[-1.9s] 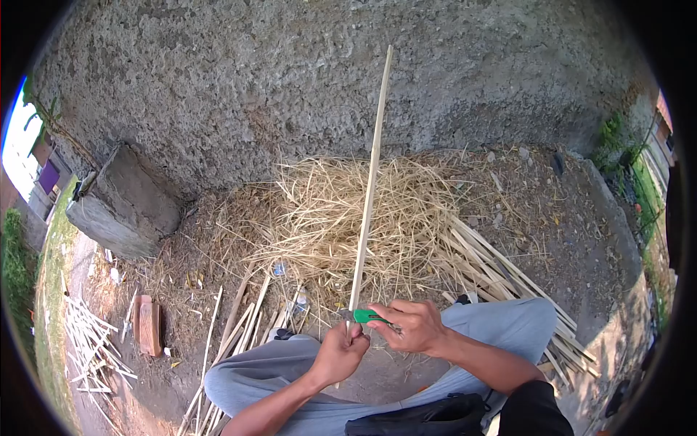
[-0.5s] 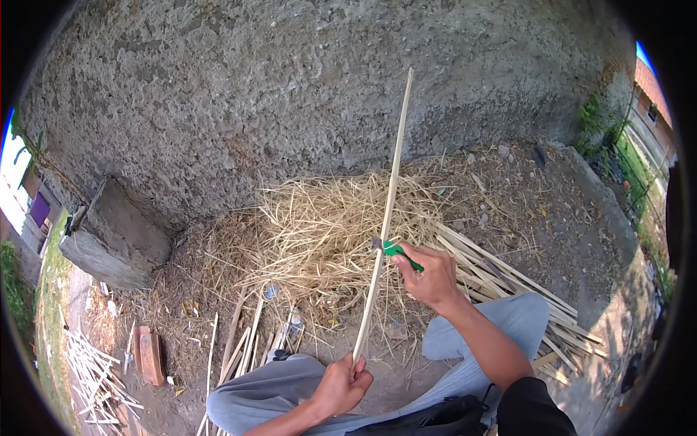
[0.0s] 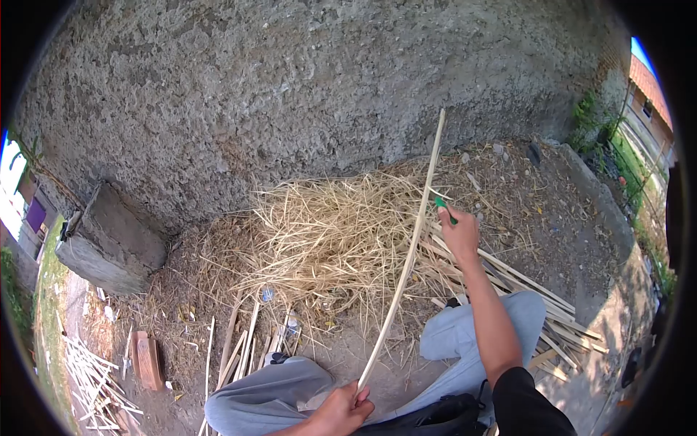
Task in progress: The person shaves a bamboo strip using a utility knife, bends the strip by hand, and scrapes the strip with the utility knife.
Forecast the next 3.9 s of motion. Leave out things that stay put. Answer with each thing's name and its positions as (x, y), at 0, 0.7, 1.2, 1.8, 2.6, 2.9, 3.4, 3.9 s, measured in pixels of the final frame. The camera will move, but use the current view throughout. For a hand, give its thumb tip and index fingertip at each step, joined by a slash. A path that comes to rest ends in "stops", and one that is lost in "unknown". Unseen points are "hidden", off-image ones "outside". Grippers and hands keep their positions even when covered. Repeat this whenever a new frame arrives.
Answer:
long bamboo strip: (408, 265) (375, 249) (402, 245) (414, 225) (432, 189) (429, 214) (399, 264) (352, 275)
green utility knife: (443, 208) (415, 259) (417, 255) (418, 253) (406, 263) (443, 242) (416, 268) (386, 271)
left hand: (370, 398)/(357, 397) (352, 378)/(335, 375) (367, 376)/(351, 375) (360, 352)/(351, 340) (342, 332)/(342, 327) (317, 328)/(316, 323) (310, 393)/(300, 367) (332, 329)/(349, 335)
right hand: (444, 212)/(446, 209) (402, 252)/(392, 256) (396, 263)/(393, 261) (397, 263)/(396, 263) (385, 274)/(386, 274) (421, 237)/(419, 232) (386, 281)/(388, 283) (389, 284)/(385, 290)

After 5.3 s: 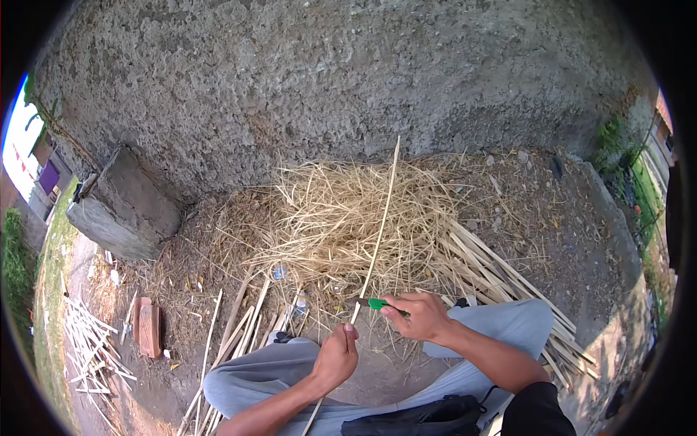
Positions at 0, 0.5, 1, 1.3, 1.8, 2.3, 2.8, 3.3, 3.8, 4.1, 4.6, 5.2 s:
long bamboo strip: (365, 286) (371, 287) (382, 283) (402, 274) (389, 299) (353, 317) (368, 296) (382, 273) (372, 278) (368, 281) (369, 273) (392, 285)
green utility knife: (381, 305) (381, 309) (402, 275) (428, 245) (434, 233) (465, 229) (433, 244) (406, 276) (385, 299) (380, 301) (383, 293) (434, 229)
left hand: (351, 325)/(353, 335) (356, 334)/(355, 344) (359, 343)/(356, 350) (365, 360)/(361, 364) (324, 404)/(319, 412) (280, 417)/(279, 427) (309, 386)/(312, 407) (359, 312)/(373, 324) (353, 317)/(365, 329) (351, 322)/(358, 335) (353, 330)/(358, 343) (361, 355)/(363, 366)
right hand: (385, 312)/(382, 301) (386, 316)/(386, 301) (404, 282)/(407, 269) (431, 249)/(434, 237) (438, 237)/(439, 231) (460, 234)/(463, 242) (434, 252)/(436, 247) (409, 281)/(404, 269) (388, 306)/(385, 293) (385, 308)/(384, 294) (392, 289)/(394, 276) (437, 230)/(441, 224)

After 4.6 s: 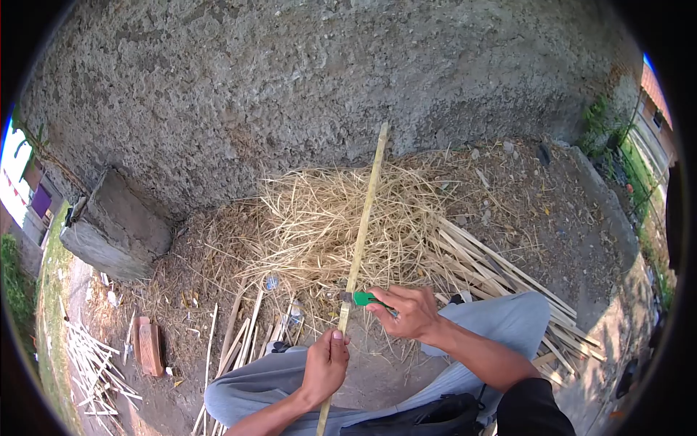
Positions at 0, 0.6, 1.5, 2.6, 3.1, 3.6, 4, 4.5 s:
long bamboo strip: (353, 279) (378, 289) (391, 297) (339, 290) (350, 287) (349, 292) (356, 287) (391, 285)
green utility knife: (368, 299) (417, 230) (437, 225) (389, 248) (378, 284) (359, 309) (365, 306) (428, 230)
left hand: (342, 337)/(349, 349) (351, 361)/(355, 371) (353, 357)/(357, 373) (334, 339)/(329, 356) (348, 333)/(343, 350) (346, 331)/(344, 343) (349, 335)/(341, 347) (360, 368)/(349, 377)
right hand: (377, 294)/(378, 280) (420, 231)/(424, 224) (438, 228)/(440, 224) (396, 251)/(389, 252) (378, 292)/(378, 278) (364, 316)/(361, 303) (368, 313)/(367, 298) (427, 233)/(430, 226)

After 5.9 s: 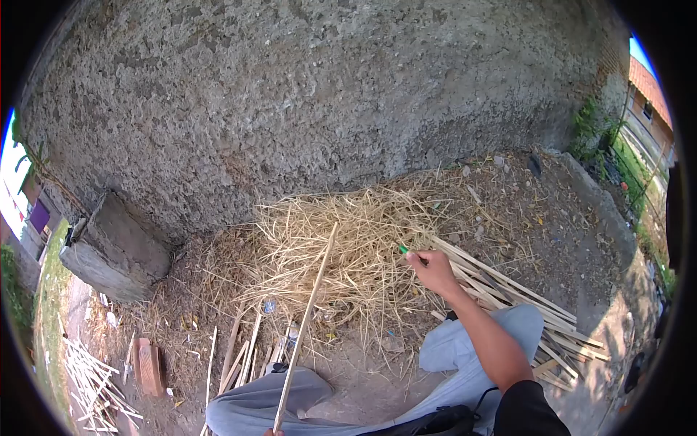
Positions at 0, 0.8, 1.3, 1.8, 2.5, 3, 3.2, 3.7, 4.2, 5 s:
long bamboo strip: (303, 329) (373, 292) (388, 303) (375, 317) (371, 313) (372, 320) (370, 323) (372, 325) (373, 326) (377, 316)
green utility knife: (407, 252) (427, 265) (416, 272) (402, 280) (396, 289) stops
left hand: (283, 434)/outside (338, 370)/(342, 390) (355, 346)/(368, 359) (356, 345)/(371, 348) (356, 353)/(365, 356) (359, 355)/(374, 358) (362, 357)/(374, 359) (359, 354)/(362, 348) (361, 364)/(358, 363) (365, 357)/(371, 353)
right hand: (405, 262)/(406, 264) (406, 265)/(397, 268) (394, 281)/(393, 277) (388, 290)/(384, 290) (380, 293)/(377, 292) (376, 296)/(377, 299) (376, 298)/(378, 301) (379, 299)/(376, 301) (382, 297)/(376, 298) (380, 297)/(373, 292)

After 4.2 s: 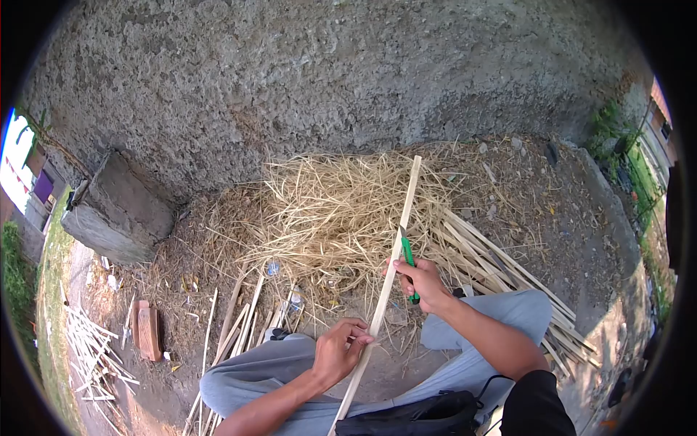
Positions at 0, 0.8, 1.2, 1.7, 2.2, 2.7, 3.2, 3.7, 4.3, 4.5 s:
long bamboo strip: (384, 296) (389, 286) (373, 291) (358, 292) (359, 291) (374, 286) (372, 281) (363, 285) (373, 294) (373, 295)
green utility knife: (409, 258) (408, 262) (400, 251) (370, 300) (372, 302) (402, 253) (404, 265) (388, 271) (408, 241) (414, 234)
left hand: (368, 337)/(365, 336) (373, 330)/(379, 325) (360, 326)/(375, 330) (350, 322)/(363, 336) (351, 326)/(355, 337) (352, 337)/(358, 346) (335, 368)/(336, 376) (334, 380)/(335, 386) (338, 390)/(338, 402) (333, 392)/(333, 406)
right hand: (396, 266)/(389, 266) (395, 266)/(387, 259) (398, 257)/(395, 249) (378, 303)/(378, 294) (379, 308)/(376, 298) (404, 259)/(408, 256) (405, 272)/(407, 267) (392, 276)/(395, 268) (408, 248)/(410, 240) (413, 238)/(415, 231)

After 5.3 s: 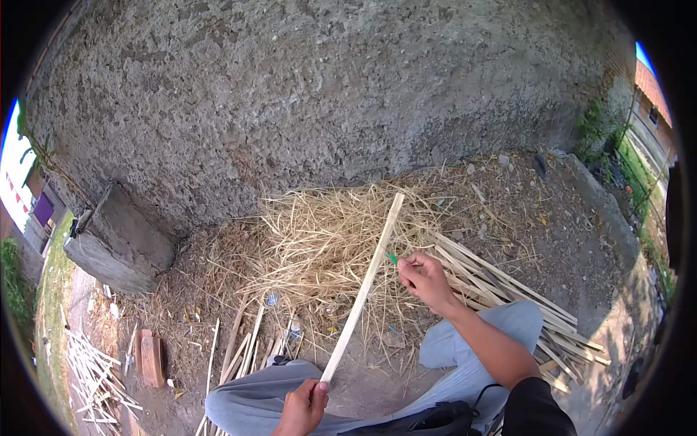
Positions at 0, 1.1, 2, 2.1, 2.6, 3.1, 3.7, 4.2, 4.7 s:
long bamboo strip: (359, 302) (358, 306) (346, 303) (347, 303) (350, 314) (348, 308) (350, 312) (342, 312) (348, 315)
green utility knife: (395, 261) (384, 272) (374, 287) (374, 288) (381, 265) (382, 258) (381, 272) (373, 284) (377, 289)
left hand: (321, 383)/(324, 392) (335, 393)/(337, 399) (314, 385)/(315, 389) (315, 385)/(316, 389) (322, 402)/(322, 411) (317, 397)/(320, 406) (315, 408)/(315, 407) (319, 407)/(320, 412) (313, 401)/(321, 421)
right hand: (402, 262)/(400, 272) (385, 277)/(386, 270) (376, 291)/(381, 289) (376, 294)/(381, 290) (383, 271)/(386, 266) (386, 262)/(387, 268) (383, 278)/(388, 273) (376, 291)/(380, 283) (377, 297)/(382, 289)

